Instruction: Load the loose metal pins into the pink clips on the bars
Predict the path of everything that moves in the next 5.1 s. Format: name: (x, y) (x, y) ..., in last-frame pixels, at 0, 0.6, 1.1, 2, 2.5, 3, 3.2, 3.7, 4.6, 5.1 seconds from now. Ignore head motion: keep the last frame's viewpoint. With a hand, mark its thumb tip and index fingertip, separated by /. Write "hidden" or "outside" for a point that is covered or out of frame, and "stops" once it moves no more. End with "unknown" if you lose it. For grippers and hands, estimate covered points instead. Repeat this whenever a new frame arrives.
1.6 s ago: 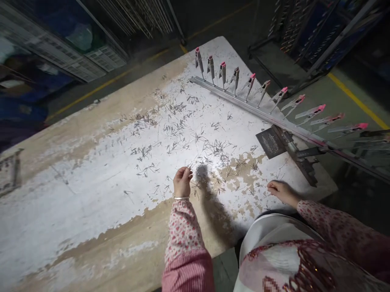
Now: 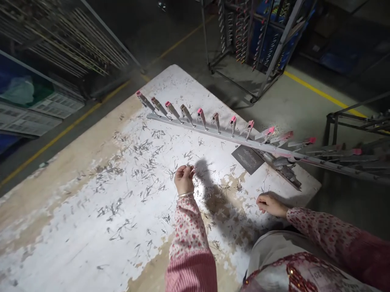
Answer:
small bunch of metal pins: (191, 169) (190, 161) (191, 157) (230, 196) (248, 213) (242, 219) (233, 209) (232, 199) (254, 218) (258, 225)
left hand: (192, 166)/(189, 167) (193, 162)/(187, 159) (192, 162)/(187, 158) (237, 199)/(231, 191) (248, 218)/(243, 210) (243, 216)/(242, 215) (238, 209)/(235, 209) (236, 203)/(232, 199) (257, 224)/(249, 210) (256, 224)/(256, 221)
right hand: (258, 204)/(259, 207) (259, 205)/(259, 207) (259, 204)/(258, 206) (255, 200)/(253, 198) (250, 210)/(249, 210) (256, 202)/(255, 200) (263, 195)/(262, 194) (264, 199)/(264, 199) (256, 217)/(256, 216) (262, 221)/(260, 219)

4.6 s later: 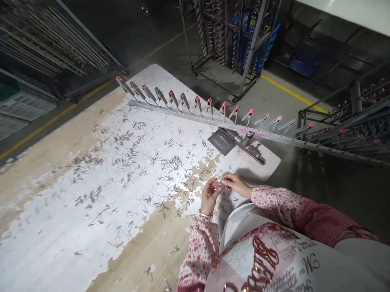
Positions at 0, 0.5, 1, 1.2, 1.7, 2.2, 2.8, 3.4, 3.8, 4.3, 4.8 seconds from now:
long metal bar with pink clips: (250, 131) (250, 131) (250, 131) (250, 131) (250, 131) (247, 131) (243, 131) (244, 132) (233, 132) (232, 135) (232, 136)
small bunch of metal pins: (219, 184) (221, 187) (224, 188) (224, 188) (196, 195) (202, 201) (221, 174) (203, 124) (194, 93) (195, 80) (188, 82)
left hand: (222, 187)/(217, 180) (219, 186)/(221, 186) (224, 189)/(223, 189) (224, 190)/(223, 189) (195, 194)/(193, 195) (199, 201)/(198, 200) (221, 173)/(218, 173) (201, 120)/(199, 123) (194, 88)/(191, 95) (193, 77)/(193, 82) (186, 78)/(185, 81)
right hand: (220, 181)/(222, 183) (223, 182)/(224, 185) (225, 188)/(226, 189) (227, 181)/(228, 183) (243, 150)/(239, 148) (253, 122)/(245, 117) (255, 121)/(242, 117) (245, 102)/(240, 107) (206, 92)/(201, 91) (203, 105)/(199, 102) (202, 107)/(201, 103)

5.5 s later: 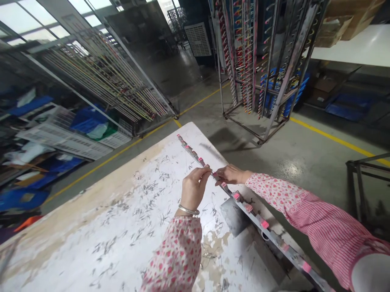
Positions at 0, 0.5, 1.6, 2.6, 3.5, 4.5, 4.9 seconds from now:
thin metal pin: hidden hidden hidden (203, 201) (219, 183) (217, 174) (215, 178)
left hand: (209, 172)/(212, 172) (211, 174)/(214, 174) (207, 196)/(208, 196) (201, 197)/(201, 197) (218, 183)/(218, 183) (212, 174)/(219, 174) (209, 177)/(216, 178)
right hand: (215, 186)/(219, 180) (213, 189)/(214, 181) (225, 195)/(221, 187) (223, 197)/(218, 189) (221, 197)/(221, 190) (214, 188)/(215, 184) (213, 190)/(217, 185)

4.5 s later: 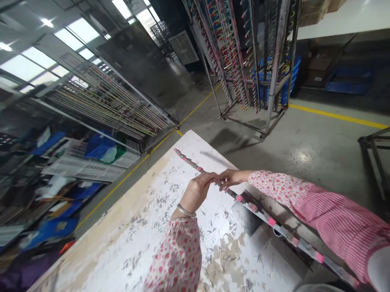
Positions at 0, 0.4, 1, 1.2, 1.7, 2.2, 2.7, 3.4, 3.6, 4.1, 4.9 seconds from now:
long metal bar with pink clips: (263, 217) (264, 218) (265, 218) (265, 219) (267, 217) (255, 213) (258, 216) (270, 220) (271, 221) (270, 221) (267, 215)
thin metal pin: (218, 178) (217, 182) (210, 181) (211, 180) hidden hidden hidden hidden hidden hidden hidden
thin metal pin: hidden hidden hidden hidden hidden hidden (205, 208) (229, 195) (238, 190) (243, 193) hidden
left hand: (213, 179)/(220, 178) (210, 183)/(219, 183) (210, 182)/(211, 181) (209, 180)/(212, 181) (200, 182)/(199, 176) (205, 197)/(203, 196) (198, 203)/(200, 206) (227, 195)/(226, 193) (233, 191)/(236, 190) (238, 192)/(241, 192) unknown
right hand: (220, 191)/(221, 187) (219, 194)/(223, 188) (220, 193)/(222, 189) (220, 193)/(221, 189) (227, 188)/(223, 183) (246, 192)/(247, 194) (243, 193)/(241, 191) (245, 204)/(237, 196) (244, 204)/(239, 197) (241, 204)/(245, 197) (260, 214)/(250, 203)

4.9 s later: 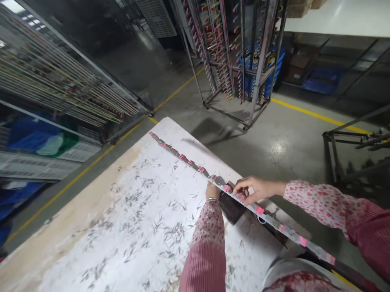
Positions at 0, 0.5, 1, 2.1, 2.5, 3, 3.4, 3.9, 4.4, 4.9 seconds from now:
long metal bar with pink clips: (251, 208) (258, 214) (259, 214) (265, 214) (264, 215) (266, 215) (265, 217) (266, 218) (264, 221) (262, 218)
thin metal pin: hidden (212, 208) (238, 195) hidden hidden hidden hidden hidden hidden hidden
thin metal pin: hidden hidden hidden hidden (232, 212) (265, 209) (267, 209) hidden hidden hidden
right hand: (244, 208)/(234, 197) (241, 209)/(232, 199) (238, 204)/(234, 194) (268, 214)/(254, 203) (256, 217)/(249, 204) (253, 212)/(251, 203) (253, 214)/(249, 202) (274, 217)/(268, 208) (280, 237)/(269, 220) (279, 237)/(268, 219)

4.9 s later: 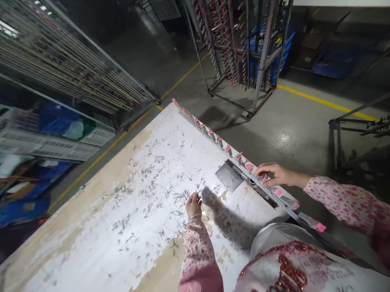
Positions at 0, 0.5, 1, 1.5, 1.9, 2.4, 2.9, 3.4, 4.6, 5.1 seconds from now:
long metal bar with pink clips: (251, 176) (250, 176) (253, 178) (258, 180) (257, 177) (257, 177) (261, 178) (261, 178) (264, 181) (263, 185)
thin metal pin: hidden hidden (209, 193) (236, 182) (257, 176) (259, 174) hidden hidden hidden hidden
left hand: (197, 195)/(199, 196) (219, 186)/(219, 186) (207, 193)/(207, 192) (232, 185)/(230, 182) (257, 179)/(254, 176) (258, 179)/(257, 176) (252, 199)/(251, 195) (255, 200)/(254, 199) (240, 196)/(238, 193) unknown
right hand: (263, 187)/(256, 178) (261, 190)/(252, 180) (261, 188)/(251, 180) (257, 187)/(254, 178) (255, 183)/(257, 179) (256, 184)/(257, 179) (278, 182)/(269, 178) (276, 198)/(265, 186) (291, 194)/(281, 189) (286, 220)/(273, 201)

